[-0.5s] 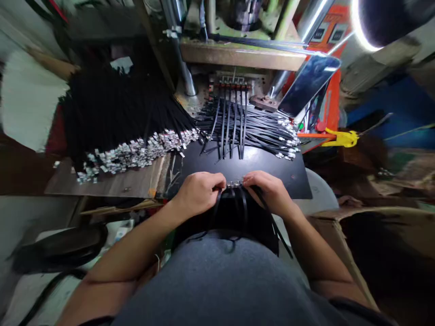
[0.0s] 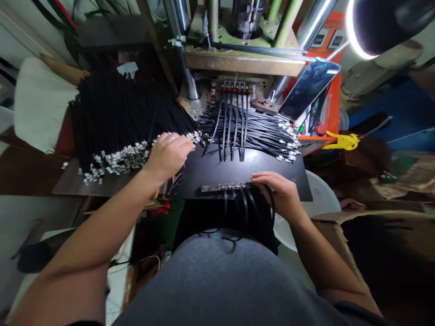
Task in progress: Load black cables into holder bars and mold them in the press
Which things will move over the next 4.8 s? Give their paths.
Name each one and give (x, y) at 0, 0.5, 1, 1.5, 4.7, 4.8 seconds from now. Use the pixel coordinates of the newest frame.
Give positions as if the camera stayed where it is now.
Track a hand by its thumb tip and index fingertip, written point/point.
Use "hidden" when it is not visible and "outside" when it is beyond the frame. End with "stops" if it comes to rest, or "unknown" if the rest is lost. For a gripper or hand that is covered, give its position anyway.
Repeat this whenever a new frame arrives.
slotted metal holder bar: (233, 87) (233, 87) (233, 87) (233, 87) (280, 146) (280, 148)
small bunch of black cables: (231, 127) (231, 127) (231, 127) (231, 127) (267, 166) (271, 161)
small bunch of black cables: (239, 210) (238, 209) (240, 208) (246, 209) (237, 200) (237, 200)
left hand: (193, 150)/(194, 150) (190, 147)/(194, 143) (196, 189)/(204, 180) (197, 189)/(201, 183) (277, 146)/(263, 163) (279, 173)/(270, 176)
right hand: (257, 184)/(251, 184) (255, 190)/(247, 188) (258, 186)/(255, 182) (262, 187)/(260, 180) (292, 163)/(280, 146) (281, 157)/(271, 146)

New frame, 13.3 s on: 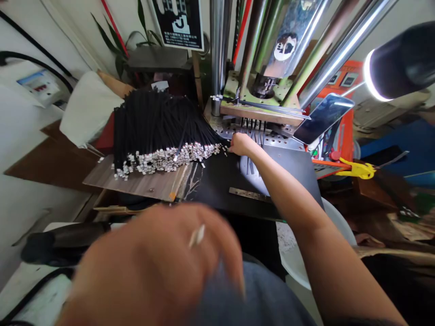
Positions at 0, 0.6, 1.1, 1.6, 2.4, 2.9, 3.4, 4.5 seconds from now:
slotted metal holder bar: (249, 195) (249, 195) (250, 192) (262, 194) (249, 198) (249, 198) hidden (256, 196)
small bunch of black cables: hidden hidden hidden (264, 215) (249, 224) (249, 224) (249, 224) (249, 219)

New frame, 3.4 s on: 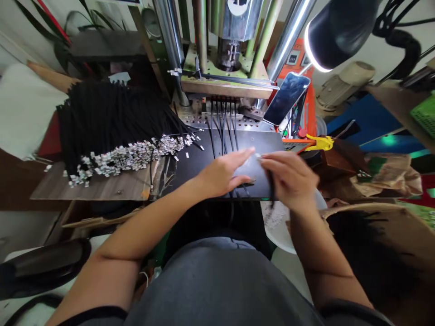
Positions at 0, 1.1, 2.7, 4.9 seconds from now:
slotted metal holder bar: hidden (224, 96) (224, 96) (260, 127)
slotted metal holder bar: hidden (232, 180) (225, 181) (277, 180)
small bunch of black cables: (224, 127) (224, 127) (224, 127) (234, 134)
small bunch of black cables: (232, 210) (229, 205) (224, 208) (233, 160)
left hand: (245, 175)/(250, 158) (214, 184)/(225, 180) (198, 177)/(202, 174) unknown

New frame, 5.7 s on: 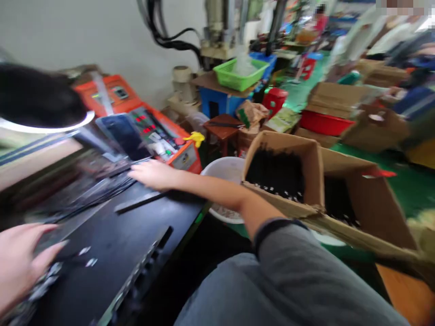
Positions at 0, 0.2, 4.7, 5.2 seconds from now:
slotted metal holder bar: (141, 202) (141, 202) (141, 202) (159, 202)
slotted metal holder bar: (141, 273) (116, 285) hidden hidden
small bunch of black cables: (99, 192) (121, 196) stops
small bunch of black cables: (155, 292) (160, 291) (91, 234) (91, 234)
right hand: (143, 187)/(134, 182) (175, 242)/(156, 234) unknown

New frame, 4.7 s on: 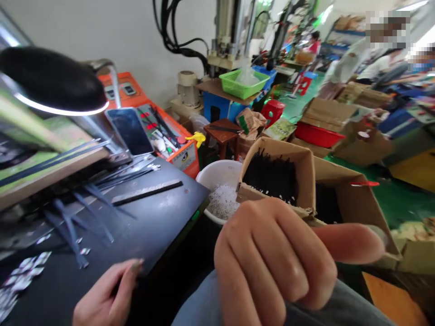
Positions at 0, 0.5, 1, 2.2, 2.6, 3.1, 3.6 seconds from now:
slotted metal holder bar: (148, 193) (164, 190) (151, 249) (117, 283) (124, 280) (143, 261) (146, 254)
black cable with metal tip: hidden hidden hidden (202, 243) (193, 267) (170, 272) (170, 272)

